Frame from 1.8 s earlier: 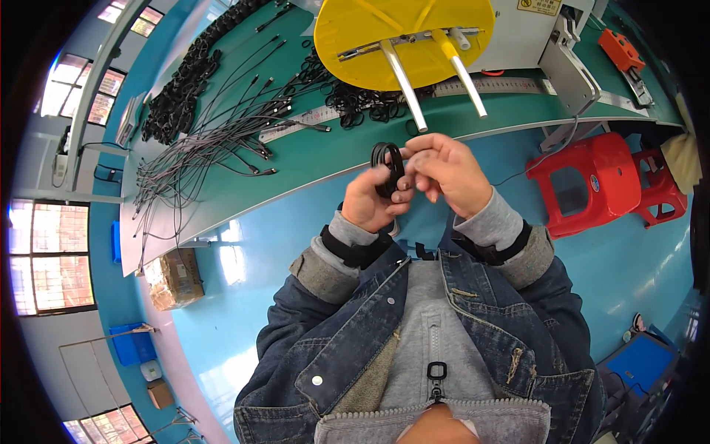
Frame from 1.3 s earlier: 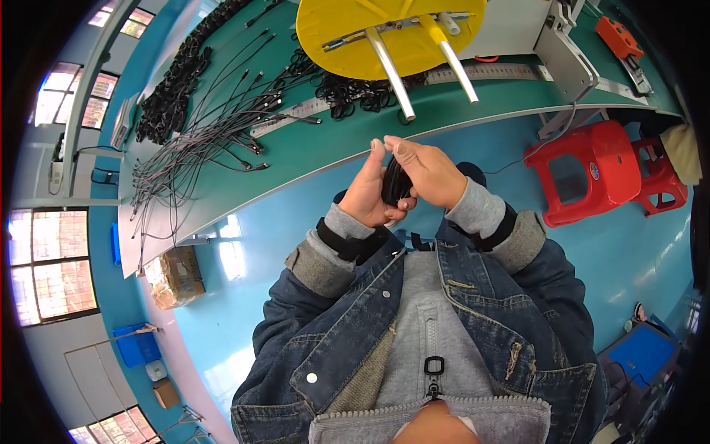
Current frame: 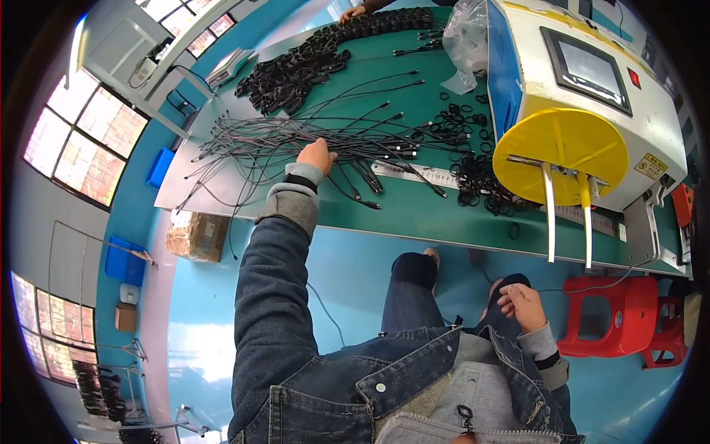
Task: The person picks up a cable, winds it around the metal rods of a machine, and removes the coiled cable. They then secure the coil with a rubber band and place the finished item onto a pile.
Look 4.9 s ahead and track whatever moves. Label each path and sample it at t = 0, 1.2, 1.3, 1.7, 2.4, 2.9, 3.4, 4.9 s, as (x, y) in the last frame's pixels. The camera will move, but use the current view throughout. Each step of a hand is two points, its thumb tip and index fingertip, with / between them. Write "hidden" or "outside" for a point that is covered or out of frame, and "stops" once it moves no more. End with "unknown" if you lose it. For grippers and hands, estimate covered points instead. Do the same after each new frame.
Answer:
black cable: (331, 153) (544, 197) (543, 191) (544, 175) (538, 171) (563, 205) (575, 210) (569, 225)
left hand: (336, 152)/(326, 151) (531, 204)/(533, 196) (531, 195)/(532, 188) (540, 181)/(540, 173) (520, 186)/(522, 172) (523, 215)/(526, 195) (555, 227)/(567, 207) (565, 240)/(560, 224)
right hand: (512, 287)/(502, 295) (588, 233)/(601, 222) (583, 220)/(595, 213) (574, 194)/(584, 190) (546, 283)/(546, 282) (536, 288)/(536, 287) (552, 277)/(552, 276) (560, 230)/(574, 221)

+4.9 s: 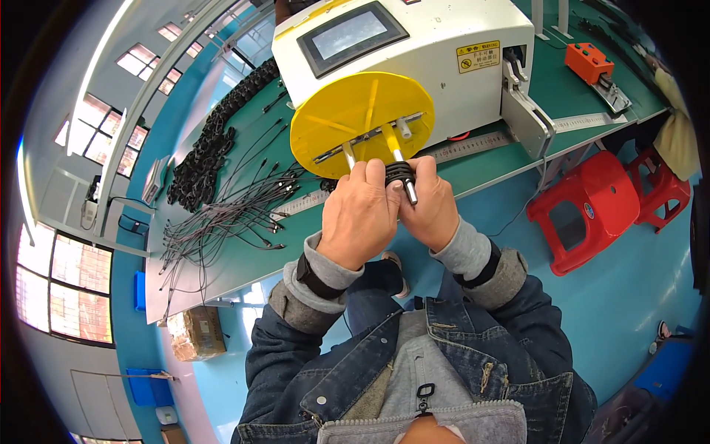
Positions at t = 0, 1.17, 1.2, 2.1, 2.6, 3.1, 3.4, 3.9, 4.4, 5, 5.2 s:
black cable: (397, 174) (399, 259) (400, 259) (389, 271) (364, 253) (359, 251) (367, 253) (395, 255) (397, 264) (376, 256) (387, 268)
black rubber band: (389, 205) (389, 205) (389, 205) (389, 205) (386, 203) (383, 249) (386, 282) (392, 267) (383, 259) (373, 249) (386, 260)
left hand: (397, 190)/(382, 181) (414, 253)/(413, 263) (416, 255)/(414, 265) (400, 290)/(395, 290) (377, 256)/(380, 254) (383, 251)/(381, 245) (383, 258)/(380, 252) (396, 262)/(390, 243) (390, 250)/(385, 225) (355, 235)/(394, 239) (368, 239)/(407, 252)
right hand: (392, 184)/(407, 167) (401, 246)/(408, 233) (402, 246)/(409, 233) (392, 272)/(386, 257) (394, 210)/(393, 202) (389, 244)/(388, 251) (395, 278)/(395, 285) (400, 276)/(394, 237) (406, 264)/(404, 251) (401, 226)/(397, 228) (384, 236)/(391, 237)

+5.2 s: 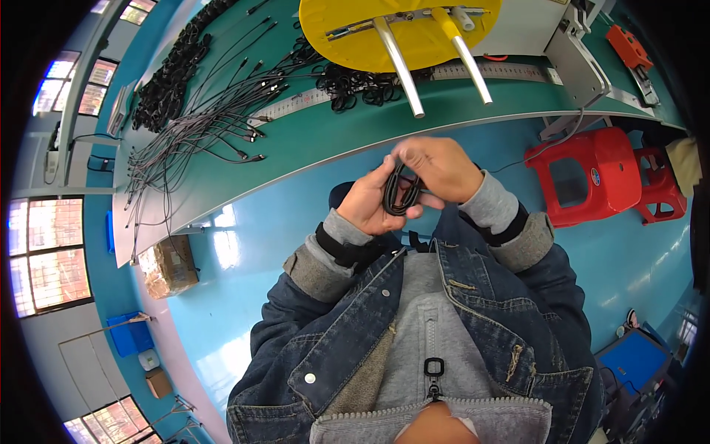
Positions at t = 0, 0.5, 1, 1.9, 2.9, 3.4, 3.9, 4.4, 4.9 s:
black cable: (401, 189) (393, 176) (392, 177) (401, 187) (290, 160) hidden hidden hidden hidden
black cable: hidden hidden hidden hidden hidden (191, 132) (126, 117) (106, 141) (181, 331)
left hand: (379, 151)/(426, 173) (403, 192)/(398, 184) (396, 179)/(402, 173) (403, 188)/(415, 186) (297, 175)/(300, 178) (193, 129)/(189, 135) (127, 119)/(131, 117) (90, 124)/(96, 111) (164, 345)/(167, 324)
right hand: (404, 148)/(410, 152) (394, 169)/(411, 165) (398, 158)/(410, 154) (403, 165)/(410, 162) (402, 195)/(409, 199) (425, 203)/(432, 204) (427, 206)/(434, 206) (426, 214)/(430, 211) (313, 278)/(288, 250)

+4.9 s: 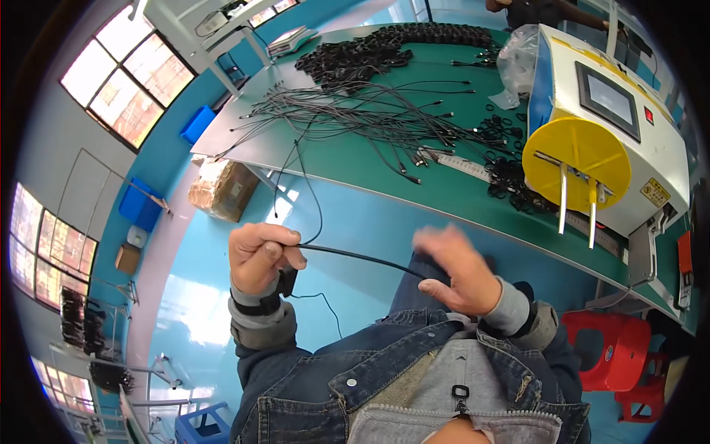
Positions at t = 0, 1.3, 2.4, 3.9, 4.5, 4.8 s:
black cable: (302, 245) (555, 185) (557, 181) (577, 208) (577, 206) (578, 215)
left hand: (273, 242)/(293, 230) (548, 185)/(550, 179) (543, 180)/(546, 169) (568, 220)/(580, 186) (568, 219)/(574, 184) (574, 228)/(572, 213)
right hand: (429, 287)/(428, 257) (588, 209)/(591, 206) (549, 271)/(547, 270) (573, 227)/(599, 211) (564, 224)/(594, 195) (565, 219)/(589, 205)

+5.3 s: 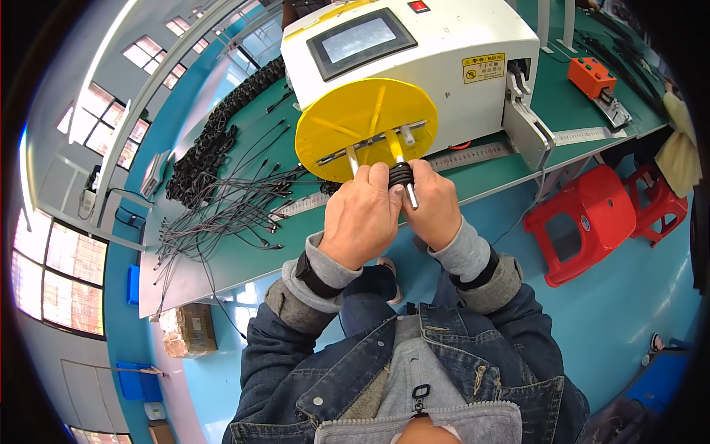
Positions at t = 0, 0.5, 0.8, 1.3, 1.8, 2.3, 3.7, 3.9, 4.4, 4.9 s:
black cable: (398, 175) (407, 230) (403, 250) (405, 253) (412, 260) (423, 263) (400, 278) (399, 279) (361, 255) (355, 228)
black rubber band: hidden hidden hidden hidden hidden hidden hidden hidden (385, 189) (406, 204)
left hand: (398, 190)/(384, 183) (408, 243)/(393, 232) (400, 258)/(399, 233) (398, 244)/(401, 245) (402, 256)/(403, 249) (408, 259)/(411, 260) (408, 295)/(401, 298) (411, 295)/(406, 296) (379, 260)/(378, 264) (376, 232)/(375, 233)
right hand: (400, 185)/(406, 167) (409, 223)/(412, 213) (404, 240)/(404, 231) (399, 245)/(405, 232) (403, 250)/(409, 238) (417, 242)/(422, 232) (403, 276)/(399, 264) (402, 274)/(395, 258) (387, 197)/(388, 192) (401, 192)/(403, 198)

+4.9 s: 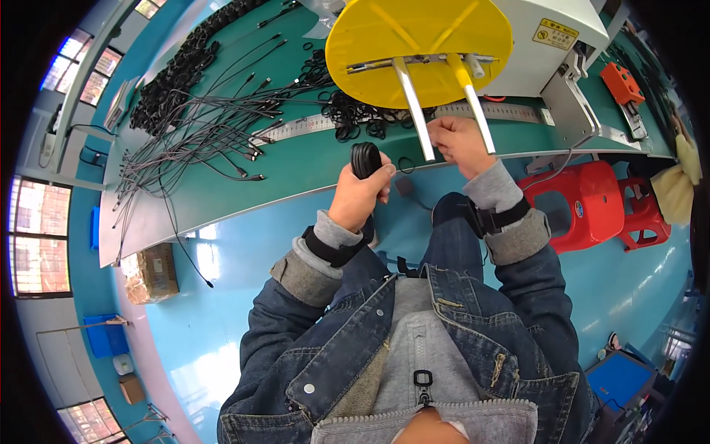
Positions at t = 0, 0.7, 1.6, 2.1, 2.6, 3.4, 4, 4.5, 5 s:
black cable: (366, 163) (387, 192) (361, 203) (347, 209) hidden hidden hidden hidden hidden
black cable: hidden hidden hidden hidden hidden (152, 104) (406, 127) (420, 74) (406, 71)
black rubber band: (428, 144) (412, 223) hidden hidden hidden hidden hidden hidden hidden
left hand: (392, 172)/(389, 172) (409, 208)/(407, 198) (411, 218)/(409, 179) (361, 214)/(370, 191) (196, 101)/(195, 89) (153, 122)/(157, 114) (403, 150)/(411, 133) (414, 78)/(411, 74) (386, 88)/(385, 76)
right hand: (426, 130)/(425, 137) (423, 225)/(412, 227) (429, 222)/(423, 209) (394, 199)/(391, 200) (424, 219)/(422, 221) (428, 228)/(425, 218) (496, 152)/(508, 129) (467, 93)/(472, 79) (483, 125)/(489, 120)

